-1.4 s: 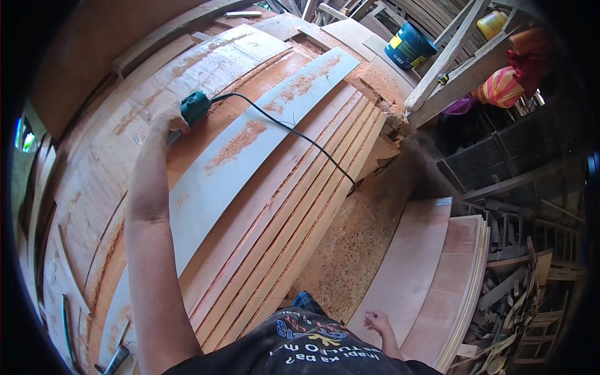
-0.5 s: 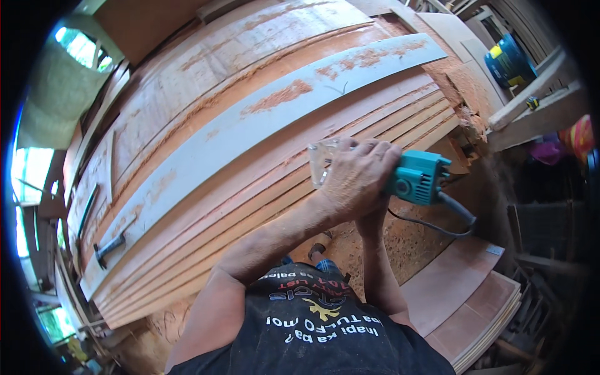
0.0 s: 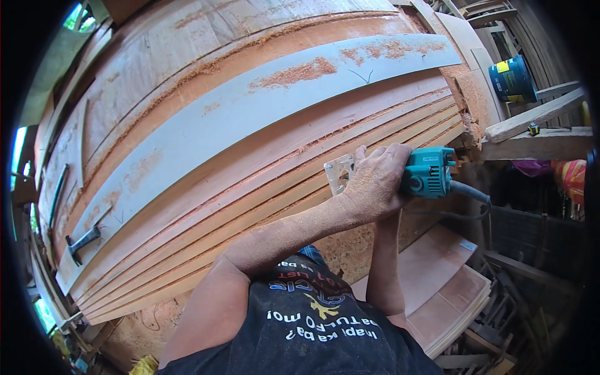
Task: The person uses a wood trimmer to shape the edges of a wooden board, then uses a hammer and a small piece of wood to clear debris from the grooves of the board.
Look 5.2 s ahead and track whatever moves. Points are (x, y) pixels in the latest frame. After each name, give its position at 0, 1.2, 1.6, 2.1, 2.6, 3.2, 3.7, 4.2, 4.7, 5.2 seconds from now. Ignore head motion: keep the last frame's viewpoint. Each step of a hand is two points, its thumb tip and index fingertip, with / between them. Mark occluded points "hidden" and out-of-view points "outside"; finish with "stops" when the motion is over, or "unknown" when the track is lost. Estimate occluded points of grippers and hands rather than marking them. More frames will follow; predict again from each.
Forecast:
teal corded wood trimmer: (405, 172) (420, 87) (411, 82) (415, 84) (416, 88) (460, 121) (471, 205) (502, 232) (498, 291) (68, 277)
left hand: (412, 192)/(409, 152) (448, 61)/(448, 54) (445, 56)/(447, 51) (448, 49)/(442, 50) (448, 54)/(445, 55) (331, 71)/(335, 49) (233, 203)/(215, 177) (234, 195)/(215, 169) (206, 301)/(194, 296) (190, 352)/(187, 351)
right hand: (378, 170)/(399, 155) (398, 80)/(412, 75) (385, 83)/(401, 76) (392, 85)/(404, 80) (393, 88)/(406, 86) (458, 115)/(452, 106) (480, 213)/(470, 192) (507, 242)/(510, 207) (455, 245)/(478, 292) (78, 260)/(79, 283)

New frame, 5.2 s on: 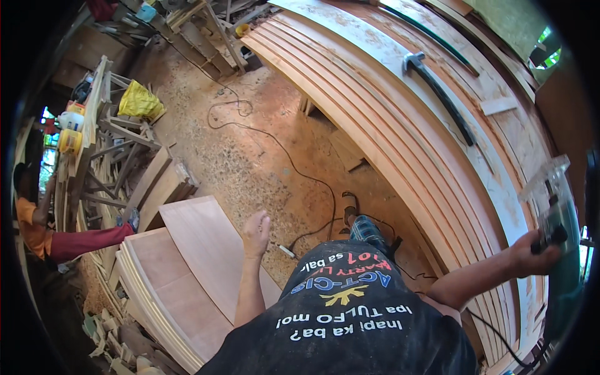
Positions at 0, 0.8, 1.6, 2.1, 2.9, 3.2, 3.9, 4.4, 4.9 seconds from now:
teal corded wood trimmer: (561, 239) (477, 53) (360, 14) (320, 8) (312, 15) (311, 15) (311, 19) (288, 73) (236, 69)
left hand: (267, 217)/(264, 211) (242, 195)/(240, 198) (242, 35)/(246, 31) (273, 28)/(281, 21) (294, 24)/(308, 18) (293, 35)/(316, 24) unknown
right hand: (548, 223)/(552, 240) (459, 56)/(466, 56) (351, 15)/(368, 16) (305, 7)/(345, 9) (310, 13)/(321, 17) (309, 14)/(320, 18) (308, 17)/(321, 21) (296, 61)/(308, 79) (239, 63)/(248, 74)

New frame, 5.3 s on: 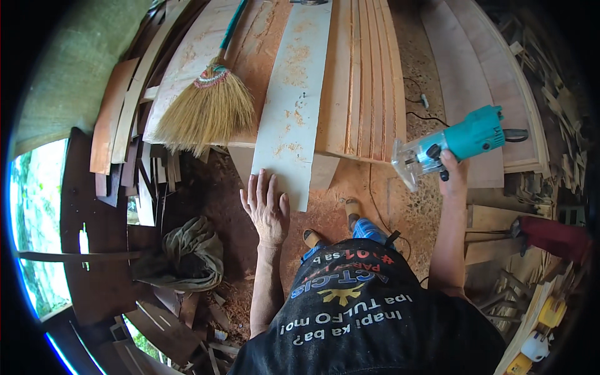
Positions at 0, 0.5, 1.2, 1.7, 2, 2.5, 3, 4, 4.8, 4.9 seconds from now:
teal corded wood trimmer: (457, 143) (410, 130) (345, 122) (347, 123) (351, 124) (349, 125) (348, 111) (351, 89) (347, 76) (348, 73)
left hand: (283, 194)/(273, 174) (289, 184)/(280, 169) (316, 167)/(316, 152) (319, 167)/(319, 148) (320, 166)/(321, 149) (320, 166)/(314, 140) (319, 155)/(305, 116) (319, 136)/(305, 96) (318, 121)/(305, 79) (319, 120)/(305, 78)
right hand: (445, 150)/(450, 130) (391, 144)/(395, 125) (328, 148)/(335, 127) (329, 154)/(334, 133) (327, 148)/(342, 124) (326, 149)/(343, 125) (325, 136)/(344, 112) (327, 113)/(347, 90) (325, 99)/(346, 80) (325, 97)/(346, 78)

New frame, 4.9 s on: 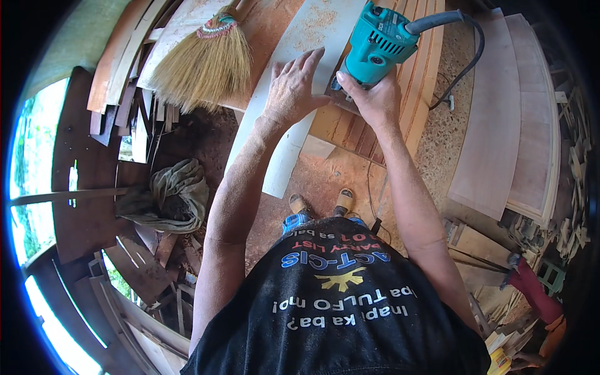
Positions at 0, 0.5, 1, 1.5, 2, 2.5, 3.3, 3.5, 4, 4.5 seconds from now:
teal corded wood trimmer: (373, 54) (373, 45) (372, 37) (375, 31) (377, 25) (382, 19) (368, 21) (367, 19) (369, 12) (375, 4)
left hand: (326, 96)/(321, 46) (328, 87)/(323, 38) (331, 79)/(326, 31) (334, 71)/(329, 24) (336, 65)/(332, 19) (341, 58)/(333, 17) (359, 91)/(344, 65) (359, 87)/(344, 61) (362, 78)/(347, 53) (362, 69)/(350, 45)
right hand: (337, 75)/(370, 59) (339, 66)/(372, 52) (341, 56)/(373, 43) (344, 48)/(377, 36) (349, 40)/(380, 28) (353, 33)/(382, 23) (347, 36)/(376, 27) (346, 33)/(374, 25) (349, 25)/(376, 18) (353, 17)/(381, 10)

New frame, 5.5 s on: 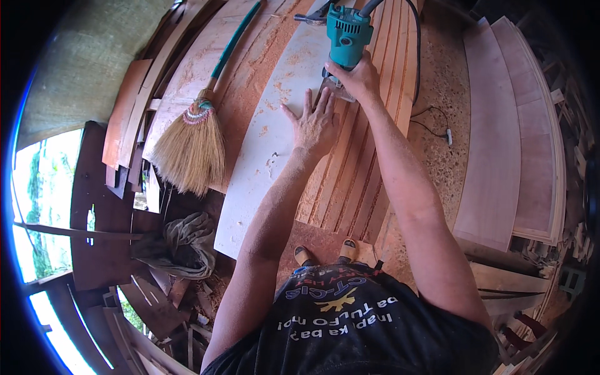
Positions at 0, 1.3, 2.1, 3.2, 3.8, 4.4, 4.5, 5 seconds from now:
teal corded wood trimmer: (346, 44) (343, 50) (351, 18) (359, 10) (358, 10) (361, 4) (362, 3) outside
right hand: (324, 64)/(354, 52) (334, 40)/(358, 30) (333, 34)/(360, 25) (340, 24)/(362, 19) (343, 20)/(363, 14) (345, 14)/(365, 10) (346, 14)/(365, 10) (349, 10)/(366, 6)

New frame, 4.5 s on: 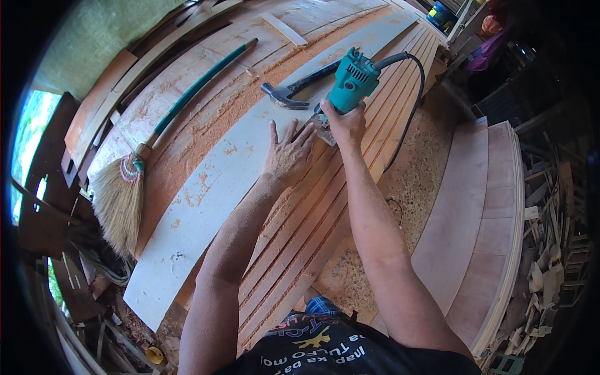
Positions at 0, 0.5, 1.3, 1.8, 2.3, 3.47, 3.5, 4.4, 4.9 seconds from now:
teal corded wood trimmer: (349, 90) (354, 85) (360, 76) (361, 76) (362, 78) (360, 73) (361, 73) (367, 65) (371, 62)
claw hammer with dark handle: (307, 81) (307, 81) (307, 81) (248, 73) (243, 77) stops
left hand: (309, 149)/(313, 127) (315, 141)/(319, 121) (312, 119)/(315, 96) (246, 108)/(243, 99) (336, 143)/(330, 119) (342, 128)/(335, 107) (342, 128)/(335, 107) (349, 119)/(342, 99) (354, 114)/(346, 94)
right hand: (322, 100)/(350, 97) (329, 94)/(354, 93) (336, 86)/(361, 87) (337, 84)/(361, 87) (336, 87)/(362, 87) (341, 81)/(366, 81) (341, 80)/(366, 81) (348, 73)/(370, 75) (352, 69)/(373, 72)

